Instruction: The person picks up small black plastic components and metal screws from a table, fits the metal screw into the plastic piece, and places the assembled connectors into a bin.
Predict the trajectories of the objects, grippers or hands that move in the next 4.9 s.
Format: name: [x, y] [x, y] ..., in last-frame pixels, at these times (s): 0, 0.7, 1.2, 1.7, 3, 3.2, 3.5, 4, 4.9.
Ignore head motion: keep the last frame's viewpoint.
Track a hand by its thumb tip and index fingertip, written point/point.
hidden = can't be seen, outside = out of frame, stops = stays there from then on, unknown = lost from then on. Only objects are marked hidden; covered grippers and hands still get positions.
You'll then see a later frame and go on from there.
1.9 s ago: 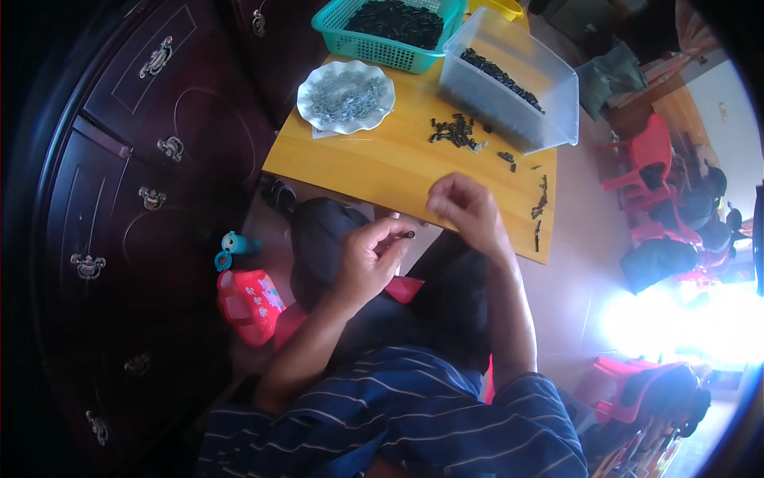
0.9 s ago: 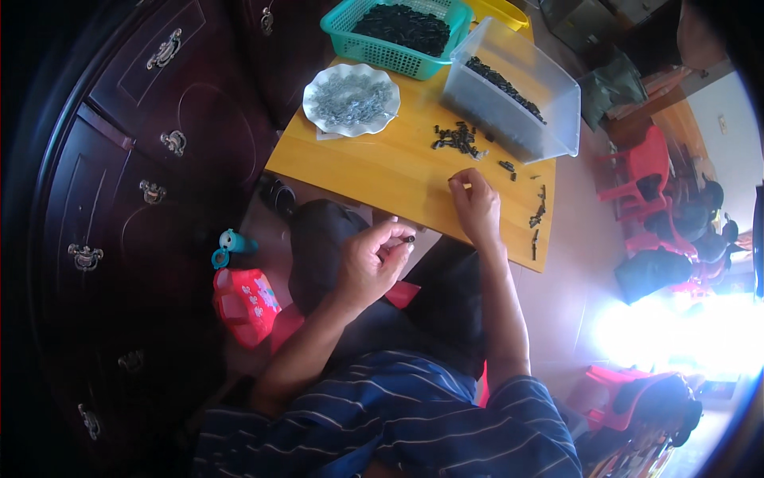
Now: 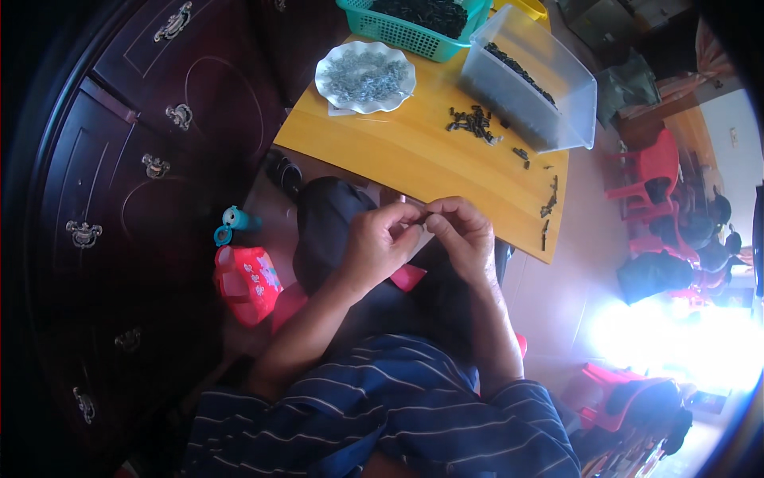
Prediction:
small black plastic cap: [434, 209] [431, 217] [432, 226] hidden hidden hidden hidden hidden hidden
left hand: [416, 225]/[418, 214] [418, 217]/[418, 210] [420, 222]/[422, 218] [422, 224]/[424, 219] [420, 229]/[426, 199] [417, 229]/[424, 203] [422, 229]/[423, 209] [424, 227]/[426, 196] [421, 220]/[420, 220]
right hand: [429, 218]/[429, 206] [435, 221]/[437, 216] [438, 228]/[440, 224] [436, 227]/[432, 226] [431, 212]/[406, 215] [432, 211]/[407, 215] [431, 213]/[407, 220] [424, 218]/[412, 220] [471, 133]/[471, 128]

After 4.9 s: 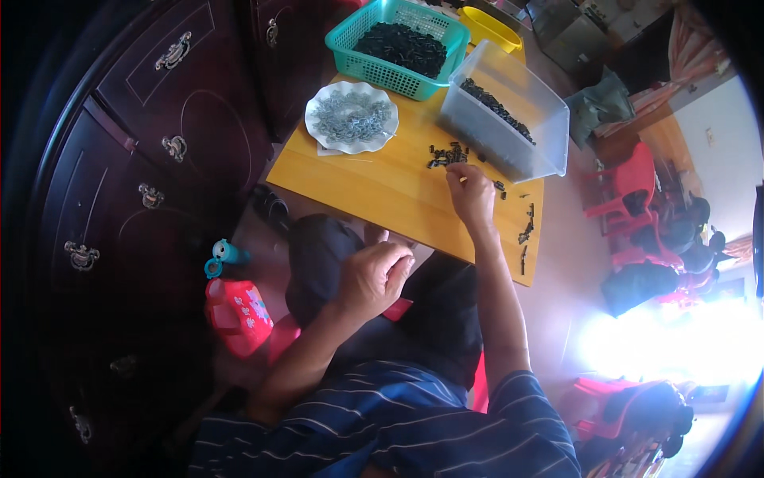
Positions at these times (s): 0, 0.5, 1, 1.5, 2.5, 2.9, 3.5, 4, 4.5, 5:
left hand: [406, 253]/[406, 254] [406, 255]/[407, 256] [401, 247]/[398, 228] [403, 249]/[402, 241] [406, 253]/[405, 243] [406, 252]/[404, 243] [399, 245]/[404, 240] [408, 256]/[409, 246] stops
right hand: [451, 168]/[450, 164] [431, 168]/[433, 163] [408, 226]/[402, 232] [450, 195]/[448, 194] [483, 184]/[484, 179] [480, 183]/[485, 187] [442, 230]/[438, 237] [419, 252]/[416, 257] [418, 251]/[414, 257] [417, 252]/[411, 262]

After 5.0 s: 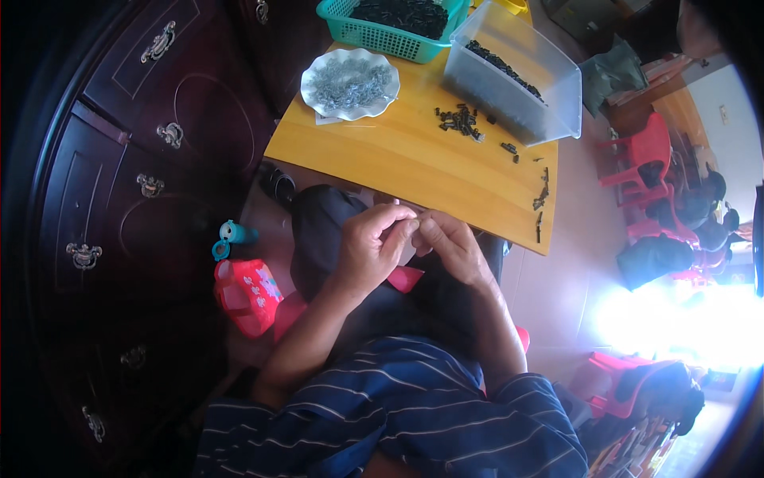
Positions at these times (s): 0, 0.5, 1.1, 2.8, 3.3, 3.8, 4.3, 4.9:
right hand: [423, 219]/[417, 230] [423, 222]/[419, 222] [428, 222]/[425, 228] [503, 133]/[504, 134] [456, 200]/[451, 195] [429, 222]/[425, 221] [441, 218]/[439, 217] [436, 221]/[433, 217]

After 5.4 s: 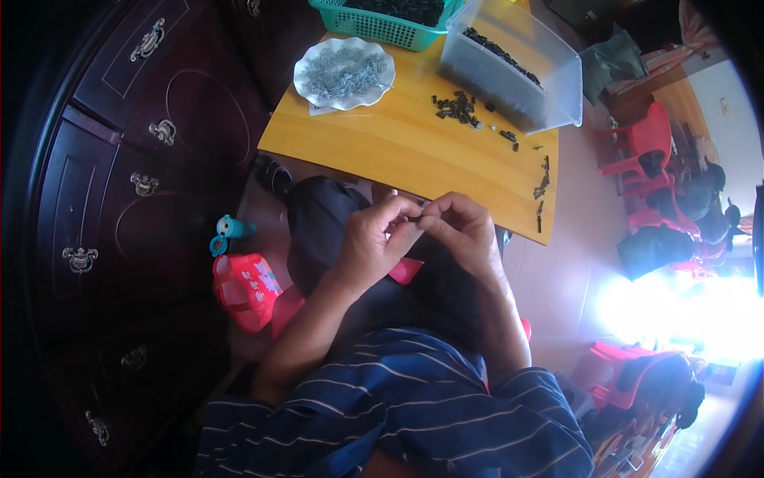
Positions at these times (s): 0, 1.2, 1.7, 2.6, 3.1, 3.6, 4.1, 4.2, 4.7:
small black plastic connector: [413, 219] [408, 209] [408, 206] [423, 213] [424, 222] [429, 228] [423, 227] [422, 227] [416, 226]
small black plastic cap: hidden [442, 118] [447, 130] [430, 213] [429, 222] hidden hidden hidden hidden
left hand: [414, 220]/[414, 207] [406, 213]/[409, 206] [404, 210]/[409, 204] [417, 214]/[420, 201] [418, 221]/[419, 210] [422, 228]/[428, 215] [417, 226]/[420, 191] [413, 225]/[418, 194] [425, 229]/[424, 205]
right hand: [425, 216]/[428, 213] [446, 121]/[445, 113] [450, 133]/[454, 131] [437, 210]/[434, 206] [433, 217]/[431, 215] [441, 220]/[428, 230] [425, 217]/[412, 219] [425, 217]/[410, 219] [438, 215]/[412, 219]

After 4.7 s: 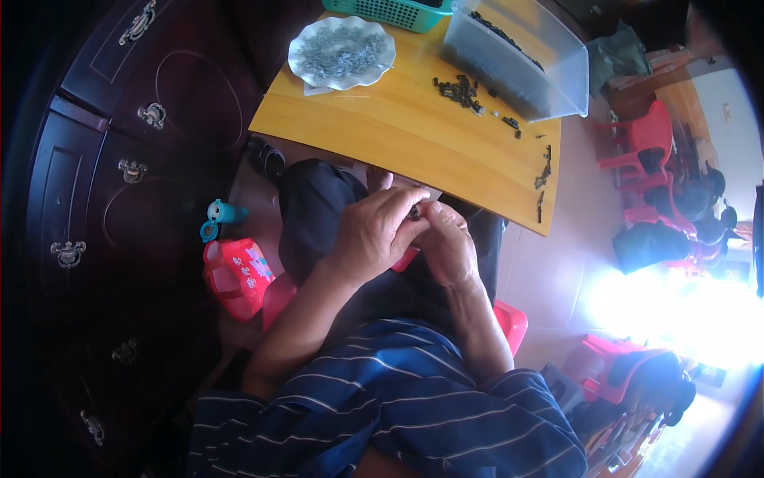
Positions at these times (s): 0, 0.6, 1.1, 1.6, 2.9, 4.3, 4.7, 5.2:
small black plastic connector: [414, 213] [419, 217] hidden hidden [421, 220] [419, 228] [412, 182] [400, 117]
left hand: [423, 216]/[424, 191] [426, 221]/[427, 197] [430, 227]/[435, 196] [431, 229]/[437, 200] [429, 227]/[425, 205] [438, 237]/[425, 213] [434, 230]/[432, 202] [416, 220]/[414, 215]
right hand: [437, 202]/[410, 205] [438, 207]/[410, 208] [432, 211]/[408, 220] [435, 211]/[409, 213] [437, 208]/[410, 213] [445, 217]/[409, 227] [440, 215]/[413, 224] [419, 110]/[414, 102]

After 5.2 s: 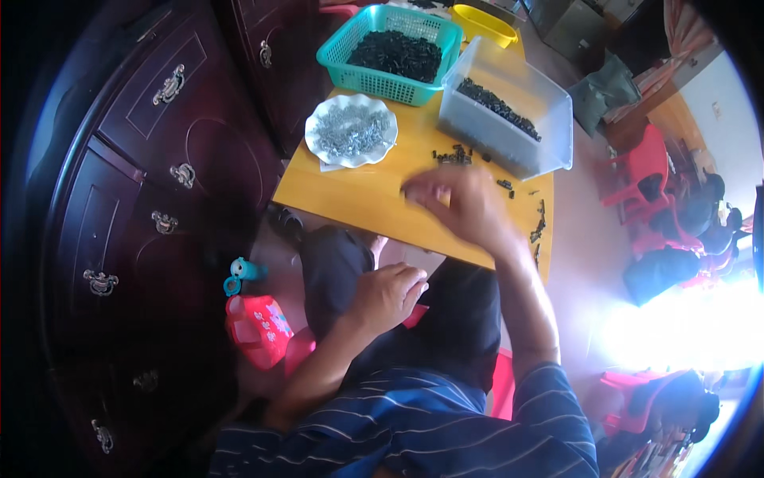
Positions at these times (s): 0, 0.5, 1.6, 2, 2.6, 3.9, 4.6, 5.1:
yellow wooden table: [420, 155] [420, 155] [422, 159] [420, 172] [425, 173] [440, 165] stops
left hand: [422, 280]/[421, 276] [426, 288]/[423, 282] [424, 304]/[416, 299] [429, 303]/[419, 300] [438, 271]/[434, 270] [457, 221]/[457, 220] [471, 226]/[473, 223] [498, 236]/[497, 233]
right hand: [418, 187]/[414, 179] [436, 195]/[431, 196] [468, 233]/[458, 227] [465, 251]/[454, 242] [467, 261]/[452, 254] [436, 329]/[428, 319] [461, 305]/[452, 298] [515, 262]/[512, 267]

